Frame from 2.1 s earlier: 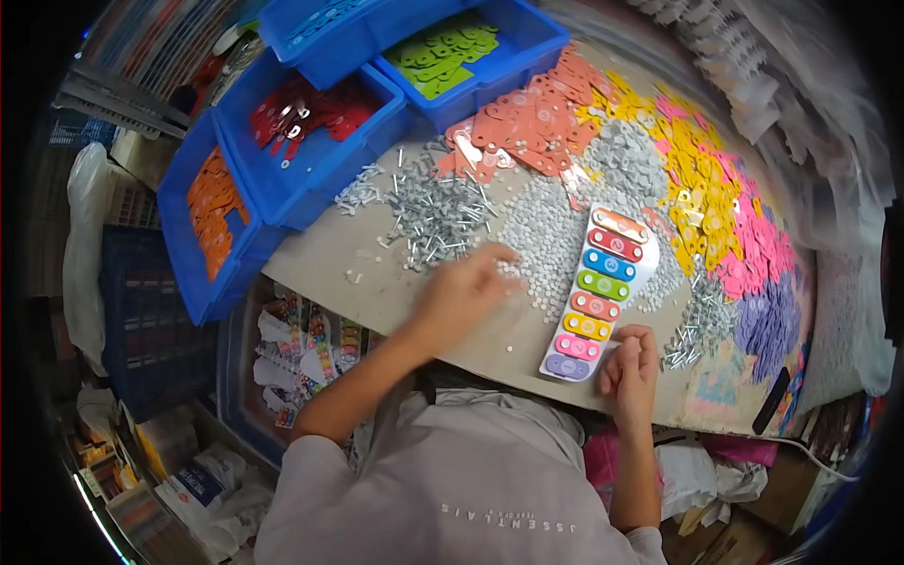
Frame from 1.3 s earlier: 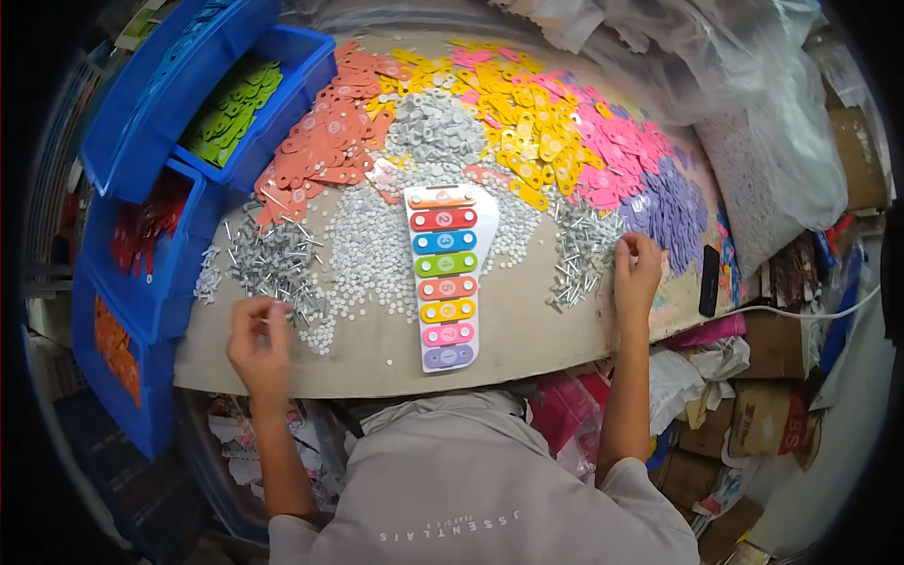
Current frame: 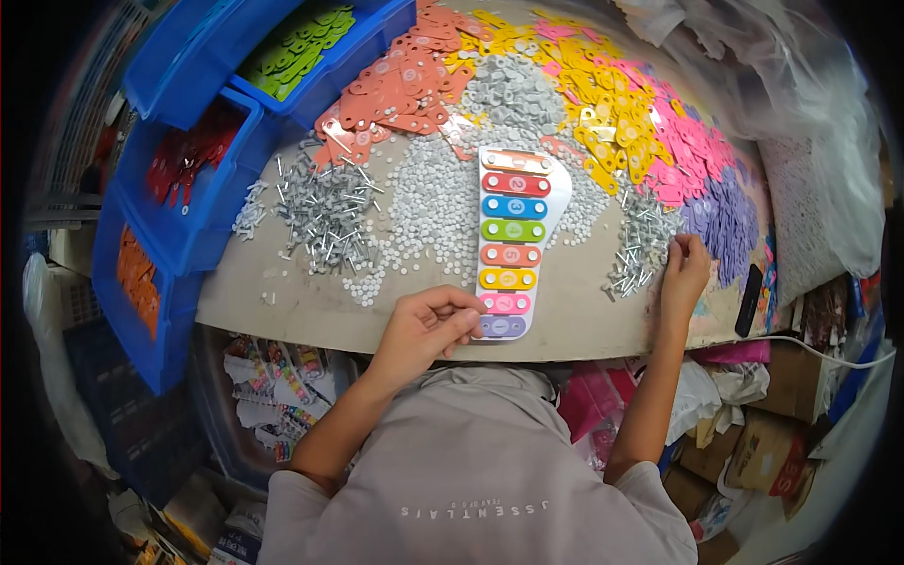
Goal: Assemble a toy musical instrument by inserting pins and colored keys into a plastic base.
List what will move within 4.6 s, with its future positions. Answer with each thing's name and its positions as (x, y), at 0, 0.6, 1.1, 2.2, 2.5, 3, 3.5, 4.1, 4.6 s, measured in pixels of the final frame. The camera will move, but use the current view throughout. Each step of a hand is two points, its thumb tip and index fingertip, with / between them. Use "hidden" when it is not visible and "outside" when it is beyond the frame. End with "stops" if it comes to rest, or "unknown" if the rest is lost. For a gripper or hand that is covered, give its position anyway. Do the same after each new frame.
toy xylophone with rainbow keys: (514, 242) (514, 242) (515, 241) (510, 245) (271, 354) (270, 424) (228, 397) hidden hidden
left hand: (473, 315)/(482, 308) (485, 329)/(485, 305) (495, 331)/(476, 284) (497, 346)/(467, 264) (365, 366)/(321, 335) (302, 421)/(305, 426) (240, 380)/(244, 378) (411, 319)/(411, 309) (405, 305)/(403, 297)
right hand: (677, 242)/(679, 241) (540, 335)/(551, 316) (528, 334)/(546, 319) (523, 348)/(527, 325) (408, 403)/(398, 395) (443, 282)/(451, 282) (447, 284)/(455, 284) (605, 70)/(627, 53) (648, 38)/(648, 42)

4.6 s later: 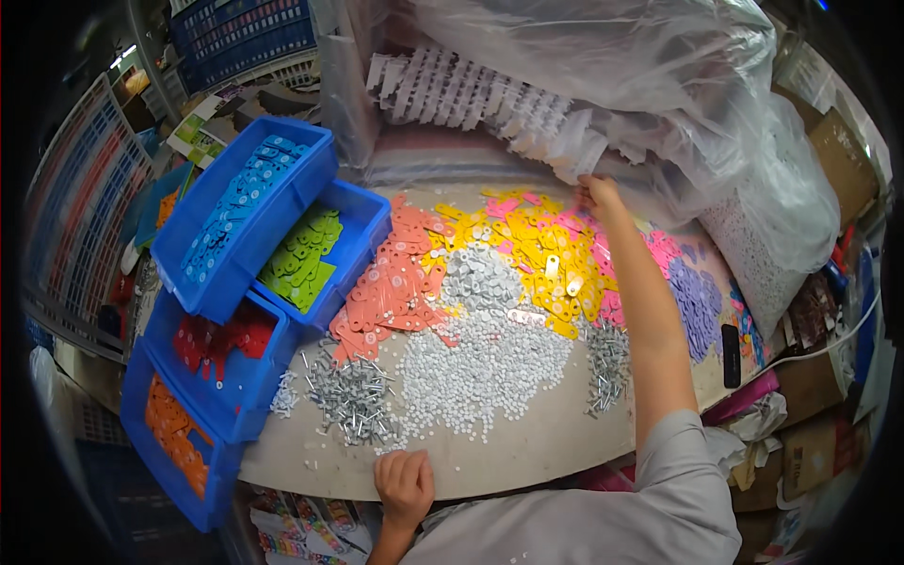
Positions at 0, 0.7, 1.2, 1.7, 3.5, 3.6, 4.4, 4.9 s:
white plastic xylophone base: (582, 153) (643, 204) (508, 448) (493, 431) stops
left hand: (425, 462)/(423, 456) (424, 456)/(425, 452) (502, 471)/(481, 434) (487, 446)/(479, 414) (475, 403)/(474, 394) (479, 400)/(478, 393) (411, 425)/(406, 427) (398, 441)/(390, 439)
right hand: (577, 172)/(578, 175) (670, 216)/(665, 196) (480, 396)/(472, 380) (602, 378)/(606, 376) (594, 417)/(594, 407) (594, 416)/(594, 406) (522, 413)/(524, 409) (503, 417)/(502, 410)

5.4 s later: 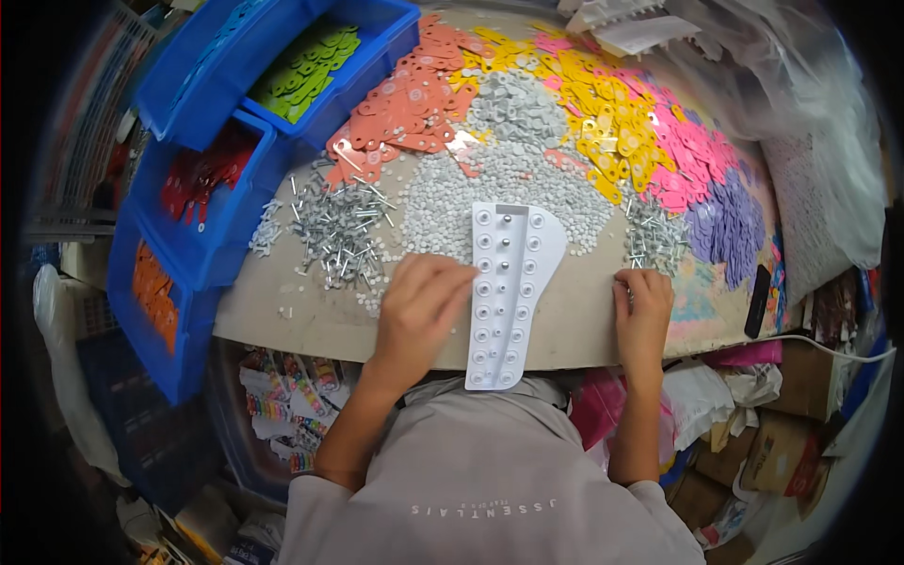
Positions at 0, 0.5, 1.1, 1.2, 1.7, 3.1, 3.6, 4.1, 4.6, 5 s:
left hand: (461, 284)/(460, 274) (494, 285)/(500, 277) (384, 263)/(376, 258) (377, 267)/(367, 262) (381, 269)/(371, 264) (480, 334)/(485, 323) (343, 280)/(341, 281) (360, 286)/(355, 291) (463, 348)/(465, 335) (491, 354)/(490, 345)
right hand: (621, 286)/(624, 278) (613, 284)/(616, 278) (530, 312)/(537, 306) (521, 312)/(527, 305) (516, 321)/(516, 313) (515, 351)/(523, 347) (504, 363)/(506, 358) (529, 341)/(536, 327) (509, 383)/(507, 326) unknown

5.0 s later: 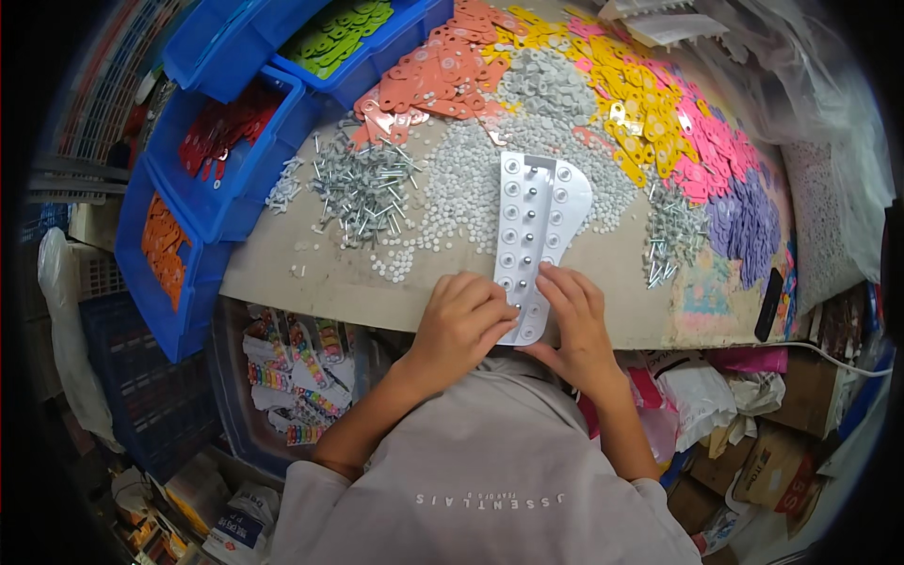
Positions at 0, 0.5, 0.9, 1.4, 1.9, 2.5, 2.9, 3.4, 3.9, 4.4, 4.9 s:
left hand: (508, 326)/(508, 316) (505, 345)/(509, 332) (482, 192)/(479, 179) (533, 115)/(529, 106) (515, 112)/(512, 107) (513, 175)/(510, 167) (515, 179)/(511, 168) (527, 158)/(514, 152) (533, 133)/(530, 127) (560, 125)/(563, 123) (522, 159)/(523, 148)

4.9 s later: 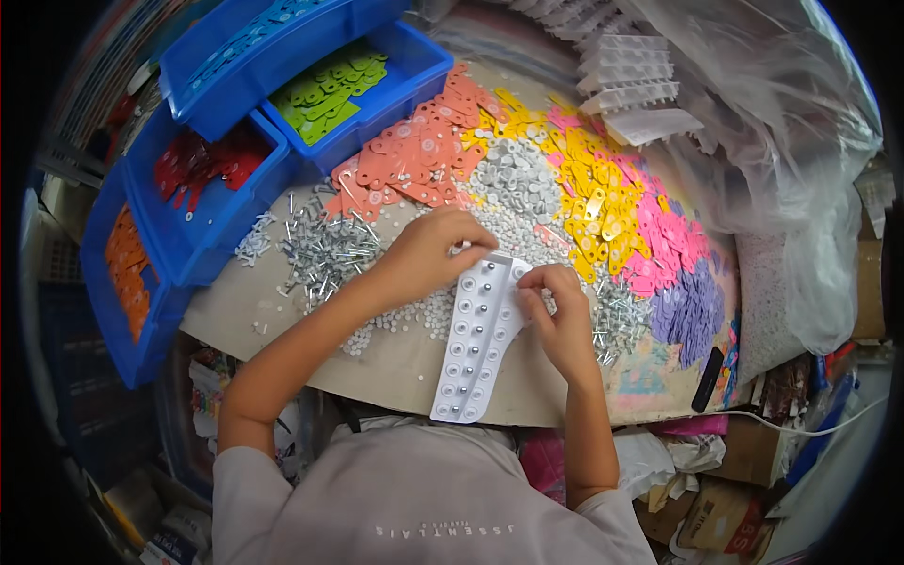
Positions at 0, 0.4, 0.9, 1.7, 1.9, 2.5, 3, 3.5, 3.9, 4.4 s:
left hand: (484, 254)/(486, 243) (470, 287)/(469, 282) (488, 244)/(477, 237) (487, 206)/(486, 197) (469, 245)/(468, 236) (465, 303)/(465, 296) (470, 311)/(466, 303) (458, 322)/(465, 305) (459, 311)/(471, 294) (431, 263)/(428, 257)
right hand: (528, 292)/(529, 285) (517, 295)/(523, 289) (517, 297)/(519, 292) (536, 224)/(543, 222) (544, 274)/(547, 269) (512, 316)/(517, 311) stops

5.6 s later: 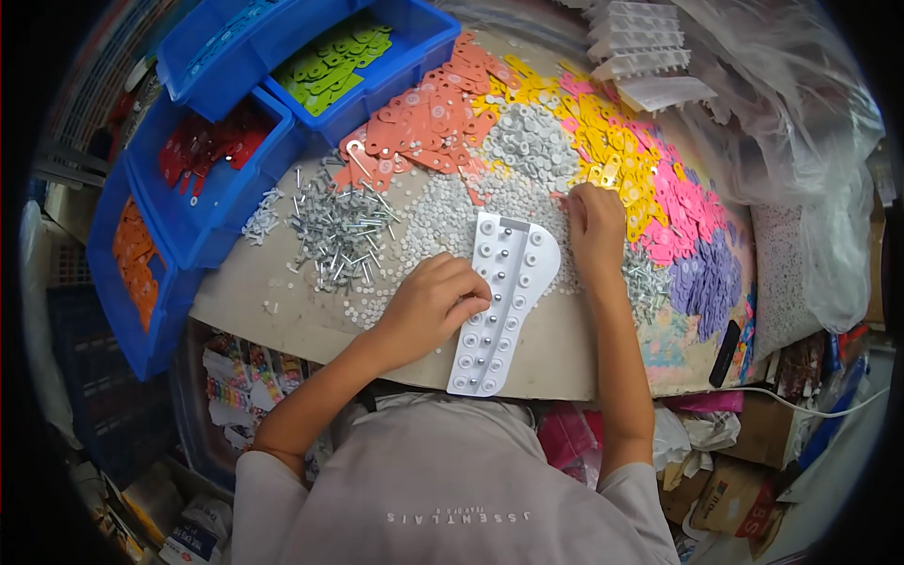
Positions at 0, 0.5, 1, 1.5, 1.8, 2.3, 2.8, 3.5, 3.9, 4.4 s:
left hand: (481, 307)/(477, 300) (485, 300)/(480, 293) (475, 304)/(474, 295) (496, 171)/(497, 165) (516, 168)/(515, 161) (471, 195)/(470, 187) (468, 334)/(469, 325) (473, 321)/(470, 309) (478, 167)/(478, 158) (500, 161)/(500, 153)
right hand: (572, 202)/(576, 201) (554, 287)/(551, 279) (524, 310)/(523, 301) (558, 281)/(560, 274) (571, 209)/(574, 207) (567, 202)/(573, 200) (520, 338)/(521, 331) (518, 322)/(521, 316) (578, 196)/(581, 194) (566, 185)/(572, 180)

